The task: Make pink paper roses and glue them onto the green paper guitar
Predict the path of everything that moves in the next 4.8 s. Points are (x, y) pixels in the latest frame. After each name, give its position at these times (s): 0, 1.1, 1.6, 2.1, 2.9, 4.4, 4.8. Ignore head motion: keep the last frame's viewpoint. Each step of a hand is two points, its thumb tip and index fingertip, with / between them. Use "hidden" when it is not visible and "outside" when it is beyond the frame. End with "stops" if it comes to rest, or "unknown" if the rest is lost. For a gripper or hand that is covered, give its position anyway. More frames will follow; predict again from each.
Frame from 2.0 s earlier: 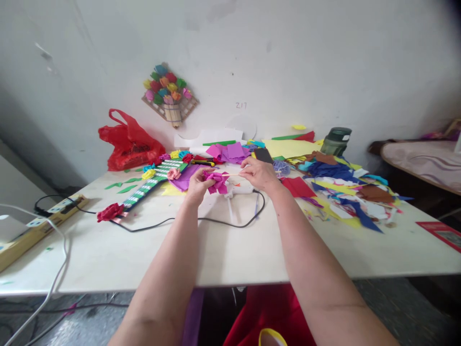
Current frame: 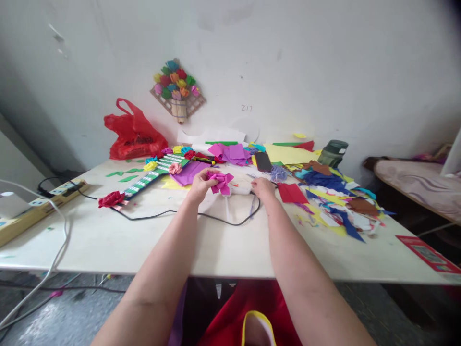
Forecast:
thin wooden stick: (254, 178) (238, 177) (238, 178) (235, 179) (235, 180) (233, 177) (233, 174)
left hand: (220, 181)/(218, 173) (226, 186)/(225, 179) (227, 187)/(226, 180) (228, 188)/(227, 180) (227, 188)/(224, 180) (224, 183)/(220, 173) (225, 182)/(219, 171)
right hand: (254, 185)/(250, 184) (233, 177)/(229, 177) (231, 180)/(228, 180) (230, 181)/(228, 181) (228, 183)/(227, 181) (233, 179)/(227, 173) (234, 176)/(232, 169)

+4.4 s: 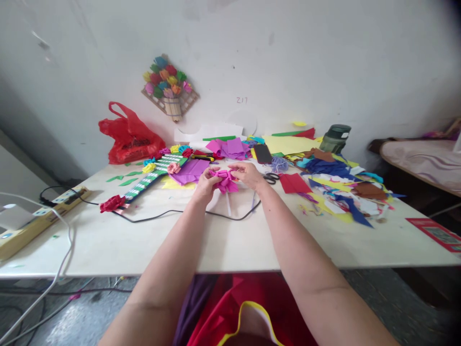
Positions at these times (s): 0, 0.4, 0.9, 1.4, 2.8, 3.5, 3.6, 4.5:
thin wooden stick: (232, 171) (232, 168) (231, 168) (232, 167) (231, 168) (230, 172) (230, 172) (240, 165)
left hand: (222, 178)/(218, 169) (223, 178)/(217, 166) (223, 178)/(218, 167) (226, 178)/(221, 169) (227, 183)/(228, 172) (225, 176)/(222, 182) (225, 176)/(222, 182) (213, 171)/(212, 174)
right hand: (232, 173)/(225, 168) (233, 170)/(230, 163) (233, 174)/(231, 171) (233, 170)/(232, 170) (232, 172)/(233, 162) (226, 174)/(224, 170) (226, 175)/(224, 171) (235, 164)/(233, 167)

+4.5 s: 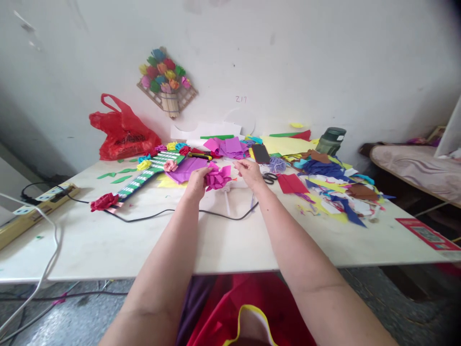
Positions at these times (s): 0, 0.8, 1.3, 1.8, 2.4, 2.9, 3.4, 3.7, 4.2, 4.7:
pink paper rose: (218, 177) (210, 175) (212, 174) (206, 169) (208, 174) (213, 177) (218, 181) (219, 180) (222, 180) (223, 186)
thin wooden stick: (240, 164) (247, 169) (246, 169) (250, 170) (251, 171) (249, 171) (235, 161) (232, 160) (233, 159) (228, 161)
left hand: (212, 169)/(212, 172) (204, 170)/(203, 170) (204, 170)/(205, 169) (199, 168)/(198, 167) (200, 170)/(199, 169) (206, 171)/(205, 171) (214, 173)/(214, 173) (215, 172)/(215, 173) (216, 172)/(217, 172) (221, 176)/(221, 177)
right hand: (234, 163)/(232, 166) (248, 174)/(242, 168) (247, 172)/(242, 169) (255, 174)/(252, 172) (254, 182)/(254, 180) (241, 169)/(244, 174) (240, 165)/(238, 167) (235, 165)/(240, 172) (231, 171)/(236, 175) (227, 173)/(231, 177)

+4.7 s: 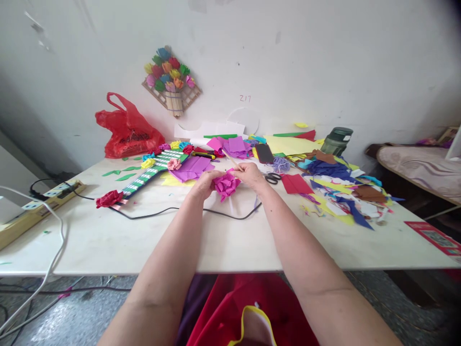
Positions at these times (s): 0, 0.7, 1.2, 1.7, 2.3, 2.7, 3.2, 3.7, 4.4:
thin wooden stick: (232, 160) (234, 160) (235, 168) (234, 175) stops
right hand: (231, 172)/(235, 176) (237, 162)/(238, 169) (233, 170)/(229, 168) (231, 174)/(226, 172) (231, 176)/(225, 173) (232, 176)/(225, 174) (232, 177)/(224, 174) (232, 178)/(224, 175) (229, 175)/(229, 180)

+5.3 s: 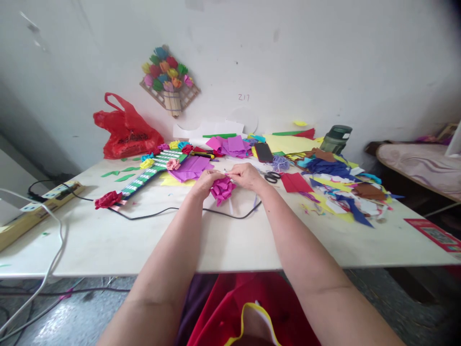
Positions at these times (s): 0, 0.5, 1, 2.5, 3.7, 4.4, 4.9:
pink paper rose: (222, 189) (223, 188) (225, 188) (226, 186) stops

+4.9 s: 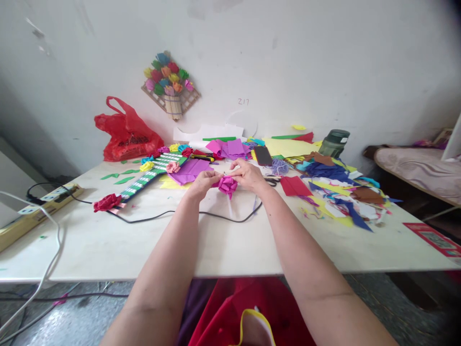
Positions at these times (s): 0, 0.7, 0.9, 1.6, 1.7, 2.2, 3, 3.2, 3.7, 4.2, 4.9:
thin wooden stick: (233, 176) (233, 177) (233, 177) (235, 174) (235, 174) (236, 175) (239, 175) (240, 175) (241, 175) (242, 175) (256, 177)
left hand: (225, 177)/(222, 181) (225, 178)/(222, 180) (224, 178)/(223, 179) (227, 183)/(226, 174) (228, 183)/(226, 175) (229, 183)/(226, 173) (228, 181)/(225, 173) stops

